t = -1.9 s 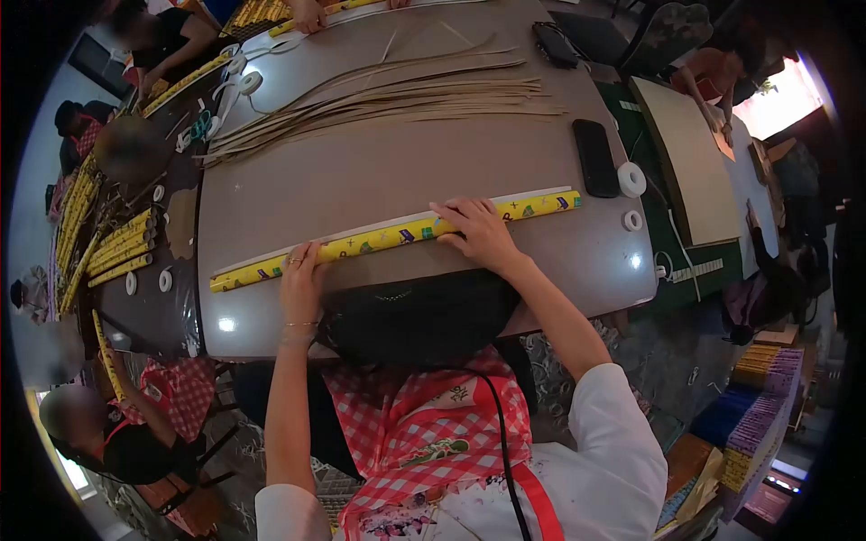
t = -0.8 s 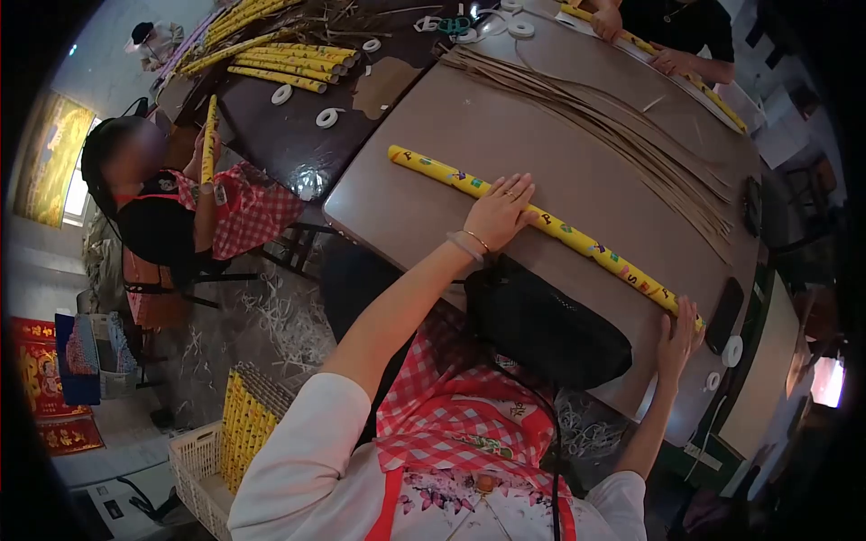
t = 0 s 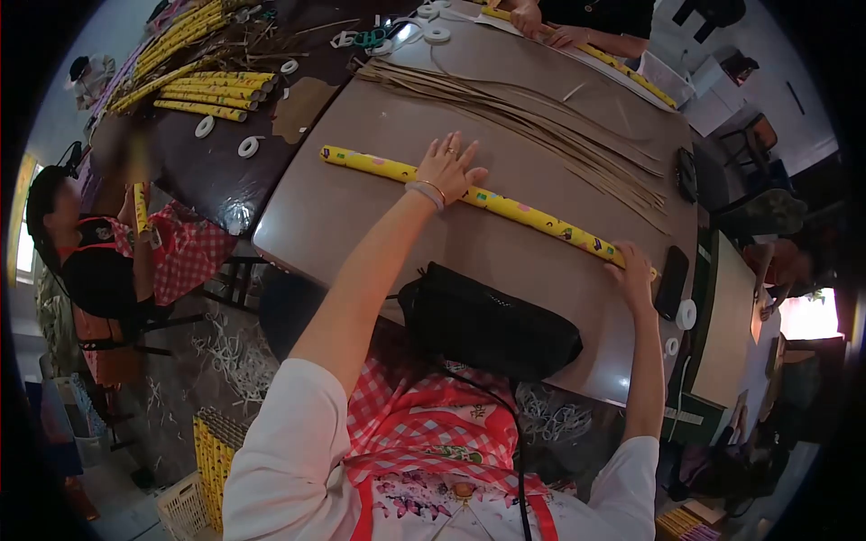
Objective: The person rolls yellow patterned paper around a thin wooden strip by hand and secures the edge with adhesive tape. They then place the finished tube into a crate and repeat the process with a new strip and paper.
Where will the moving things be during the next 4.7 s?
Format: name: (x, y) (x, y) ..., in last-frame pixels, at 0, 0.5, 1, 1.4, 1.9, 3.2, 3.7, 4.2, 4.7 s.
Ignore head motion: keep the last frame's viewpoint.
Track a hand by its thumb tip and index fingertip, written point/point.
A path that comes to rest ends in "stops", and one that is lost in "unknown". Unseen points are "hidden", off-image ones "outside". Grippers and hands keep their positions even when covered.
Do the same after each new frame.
yellow patterned paper tube: (497, 204) (500, 237) (515, 246) (520, 247) (509, 244) (501, 240) (499, 239) stops
left hand: (483, 171)/(474, 140) (473, 217)/(473, 186) (468, 242)/(483, 213) stops
right hand: (610, 266)/(618, 245) (614, 297)/(617, 279) (544, 259)/(557, 226) (568, 292)/(580, 260) (629, 314)/(655, 301) (582, 285)/(598, 270) (563, 273)/(558, 255) (557, 271)/(549, 255) (549, 281)/(540, 267)

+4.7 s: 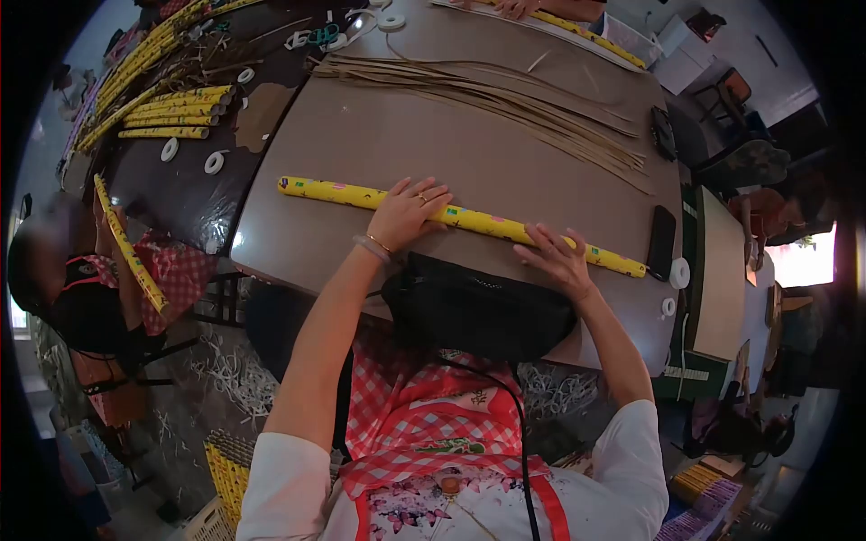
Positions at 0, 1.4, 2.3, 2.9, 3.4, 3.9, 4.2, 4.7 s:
left hand: (441, 226)/(448, 196) (443, 226)/(446, 196) (442, 229)/(447, 200) (443, 228)/(446, 198) (443, 228)/(447, 199) (443, 225)/(448, 187) (440, 226)/(451, 205) (435, 225)/(434, 219)
right hand: (531, 256)/(520, 243) (487, 240)/(480, 208) (512, 245)/(501, 219) (490, 244)/(473, 230) (499, 241)/(484, 223) (513, 245)/(510, 223) stops

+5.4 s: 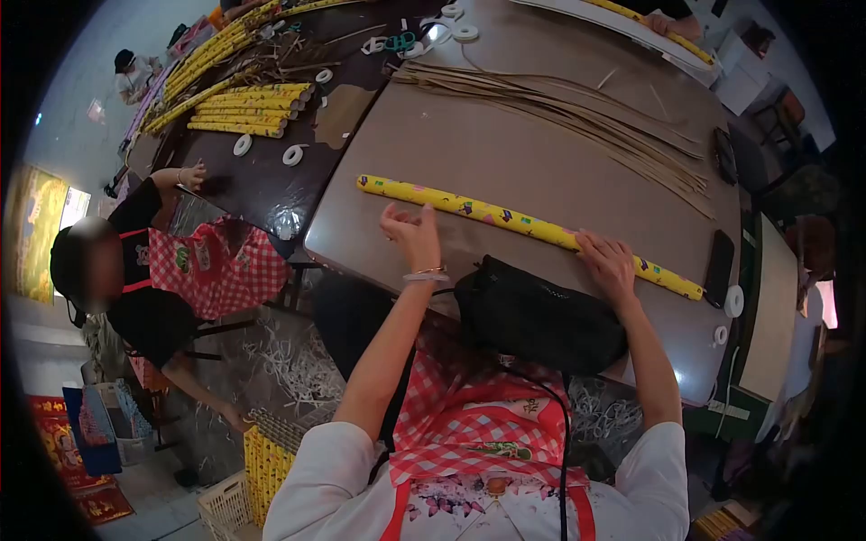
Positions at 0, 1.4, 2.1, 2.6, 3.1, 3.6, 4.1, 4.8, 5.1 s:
yellow patterned paper tube: (530, 226) (525, 225) (513, 222) (532, 230) (535, 232) (562, 237) (565, 240) (553, 237) (546, 235)
left hand: (428, 203)/(396, 205) (478, 225)/(426, 194) (440, 213)/(425, 175) (405, 182)/(384, 151) (462, 217)/(465, 190) (459, 213)/(465, 190) (459, 213)/(463, 188) stops
right hand: (581, 256)/(580, 236) (581, 255)/(578, 234) (581, 254)/(579, 235) (583, 260)/(583, 242) (578, 257)/(575, 234) (529, 252)/(528, 213) (679, 315)/(700, 290) (629, 291)/(638, 259) (645, 290)/(661, 260)

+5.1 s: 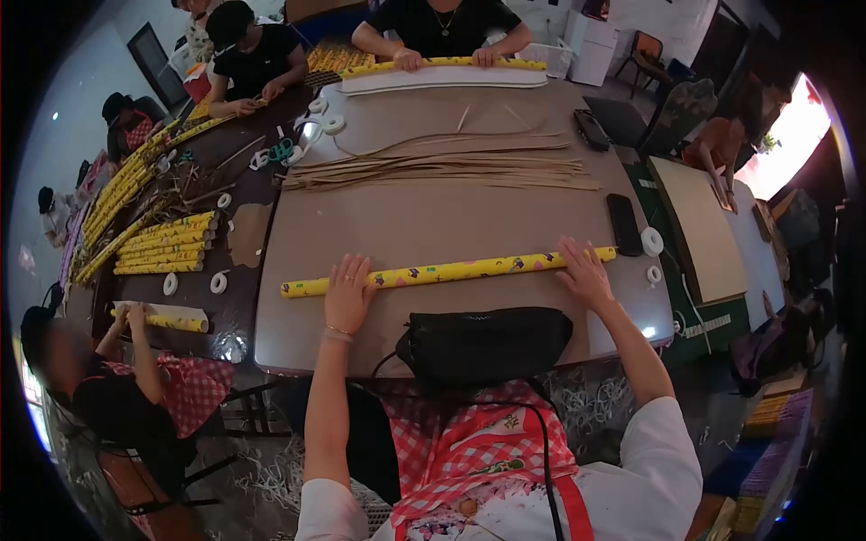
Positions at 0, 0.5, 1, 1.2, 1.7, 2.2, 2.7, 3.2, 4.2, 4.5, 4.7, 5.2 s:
yellow patterned paper tube: (452, 272) (438, 225) (439, 174) (439, 173) (449, 172) stops
yellow patterned paper tube with loose flap: hidden hidden hidden hidden hidden hidden hidden outside outside outside outside (338, 423)
right hand: (560, 274)/(561, 243) (515, 236)/(507, 216) (506, 185)/(496, 169) (511, 177)/(498, 163) (530, 272)/(522, 261) (453, 425)/(447, 423) (440, 413)/(442, 408) (414, 384)/(411, 378) (450, 434)/(434, 417) (417, 449)/(387, 430) (405, 470)/(372, 456) (437, 427)/(406, 430)

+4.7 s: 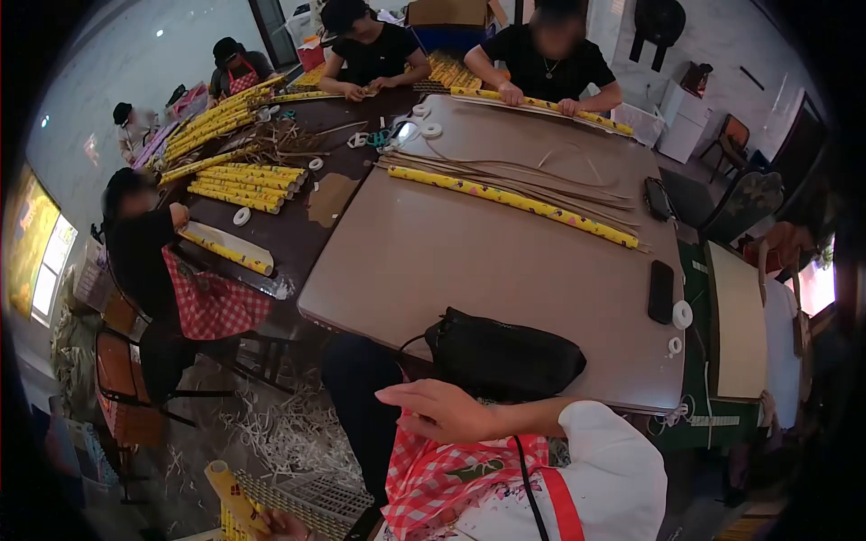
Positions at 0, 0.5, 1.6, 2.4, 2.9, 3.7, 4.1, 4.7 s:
yellow patterned paper tube with loose flap: (246, 511) (364, 367) (509, 286) (506, 293) (507, 276) (508, 304) (517, 310) (510, 308)
left hand: (240, 498)/(243, 487) (445, 358)/(434, 353) (508, 283)/(515, 272) (462, 279)/(467, 272) (455, 266)/(462, 257) (455, 298)/(462, 282) (452, 295)/(465, 286) (449, 297)/(456, 280)
right hand: (401, 423)/(381, 395) (444, 393)/(418, 382) (607, 317)/(600, 299) (595, 321)/(597, 300) (598, 306)/(600, 287) (593, 328)/(596, 312) (593, 334)/(597, 318) (603, 338)/(605, 319)

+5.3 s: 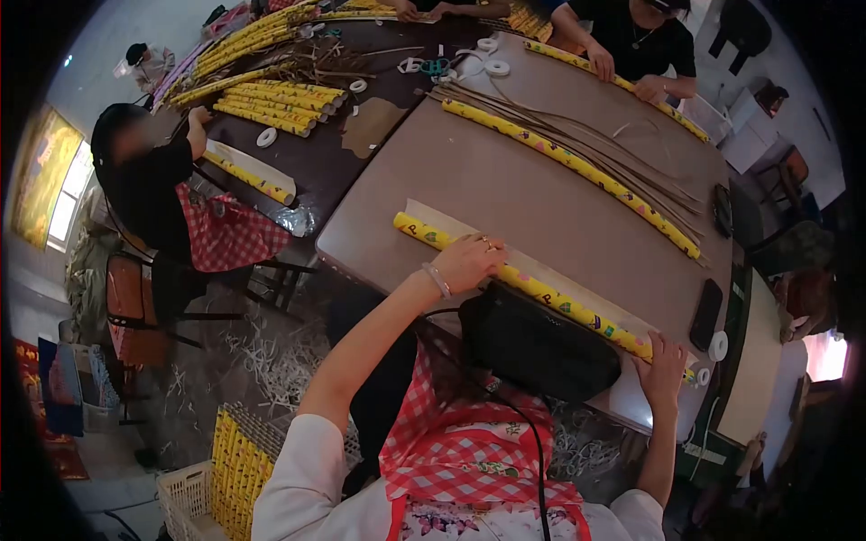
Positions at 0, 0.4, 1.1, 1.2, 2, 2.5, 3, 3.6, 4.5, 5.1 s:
yellow patterned paper tube with loose flap: (545, 293) (570, 315) (568, 315) (569, 315) (545, 299) (545, 299) (545, 299) (545, 299) (518, 282) (510, 282)
small white tape roll: (702, 376) (702, 376) (702, 376) (702, 376) (676, 361) (578, 351) (550, 356) (511, 390) (480, 235) (462, 228)
left hand: (495, 271)/(503, 257) (498, 279)/(513, 268) (485, 280)/(505, 270) (486, 280)/(504, 268) (554, 348)/(570, 337) (555, 357)/(561, 340) (528, 361)/(527, 352) (439, 340)/(433, 333) (433, 240)/(432, 232) (431, 230)/(431, 229)
right hand: (639, 360)/(654, 333) (636, 381)/(644, 358) (641, 366)/(644, 352) (651, 368)/(655, 355) (667, 370)/(679, 367) (567, 368)/(584, 359) (541, 368)/(557, 360) (495, 395)/(518, 388) (466, 221)/(461, 222) (449, 207)/(446, 210)

